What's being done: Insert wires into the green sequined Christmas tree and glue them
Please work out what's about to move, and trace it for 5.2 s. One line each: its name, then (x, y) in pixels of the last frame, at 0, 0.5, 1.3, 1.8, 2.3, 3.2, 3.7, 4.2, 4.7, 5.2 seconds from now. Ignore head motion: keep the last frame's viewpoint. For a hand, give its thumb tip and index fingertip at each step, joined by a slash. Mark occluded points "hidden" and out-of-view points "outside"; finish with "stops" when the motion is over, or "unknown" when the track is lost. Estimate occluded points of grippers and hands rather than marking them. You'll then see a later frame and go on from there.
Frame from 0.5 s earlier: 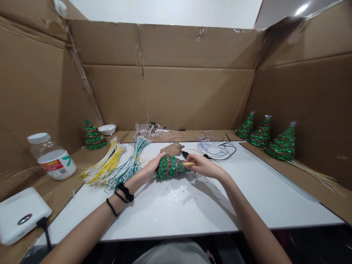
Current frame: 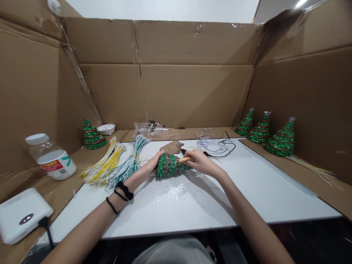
wooden-handled awl: (184, 159) (181, 159) (186, 158) (186, 159) (183, 156) (181, 158) (179, 158) (177, 157) (196, 157) (208, 148)
black hot glue gun: (193, 153) (193, 153) (193, 153) (193, 153) (193, 153) (193, 153) (193, 153) (193, 153) (192, 153) (204, 140)
left hand: (165, 150)/(172, 157) (165, 150)/(173, 157) (158, 152)/(161, 164) (150, 158)/(152, 161) (144, 163)/(146, 164) (161, 163)/(160, 167) (163, 169)/(163, 168) (167, 166)/(168, 167) (165, 166)/(164, 168) (164, 165)/(162, 166)
right hand: (188, 161)/(190, 164) (185, 161)/(184, 163) (187, 162)/(192, 166) (184, 164)/(194, 167) (183, 161)/(190, 166) (185, 161)/(186, 164) (182, 160)/(181, 162) (183, 158)/(182, 160) (201, 157)/(193, 150) (199, 144)/(200, 145)

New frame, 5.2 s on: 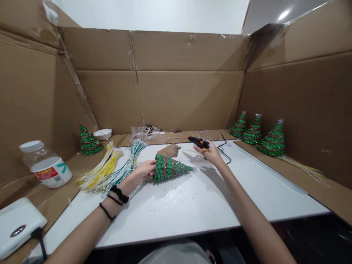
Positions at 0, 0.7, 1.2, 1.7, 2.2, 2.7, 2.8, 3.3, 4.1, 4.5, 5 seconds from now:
green sequined Christmas tree: (169, 168) (168, 168) (167, 168) (167, 168) (167, 167) (167, 168) (167, 168) (167, 168) (169, 176) stops
wooden-handled awl: (204, 150) (201, 154) (201, 154) (201, 154) (201, 154) (201, 155) (199, 159) (199, 158) (195, 172) (191, 174) (188, 175)
black hot glue gun: (199, 143) (189, 153) (189, 153) (190, 153) (190, 154) (195, 149) (192, 152) (188, 159) stops
right hand: (195, 147)/(197, 147) (189, 152)/(196, 161) (189, 152)/(198, 161) (189, 153)/(199, 160) (189, 153)/(198, 160) (194, 152)/(198, 154) (196, 157)/(193, 153) (199, 159)/(188, 153) (182, 171)/(193, 175) (181, 173)/(187, 178) (179, 173)/(186, 177)

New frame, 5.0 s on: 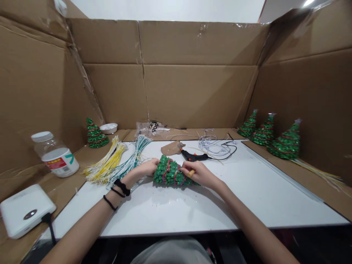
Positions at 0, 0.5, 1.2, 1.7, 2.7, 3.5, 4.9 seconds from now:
right hand: (182, 170)/(189, 175) (182, 166)/(180, 167) (180, 168)/(175, 167) stops

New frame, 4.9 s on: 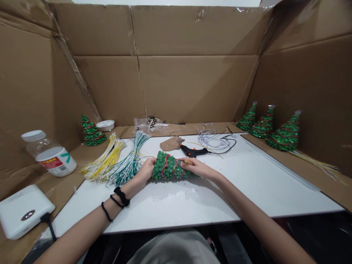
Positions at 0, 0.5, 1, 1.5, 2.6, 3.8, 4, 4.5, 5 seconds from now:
wooden-handled awl: (188, 162) (187, 162) (192, 155) (210, 152) (212, 158) (211, 153) stops
left hand: (169, 166)/(166, 169) (168, 166)/(167, 168) (169, 169)/(167, 168) (159, 156)/(161, 166) (165, 158)/(158, 163) (164, 154)/(158, 166) stops
right hand: (180, 165)/(173, 164) (179, 165)/(173, 163) (188, 151)/(183, 152) (197, 145)/(198, 159) (197, 150)/(199, 163) (196, 148)/(196, 161) stops

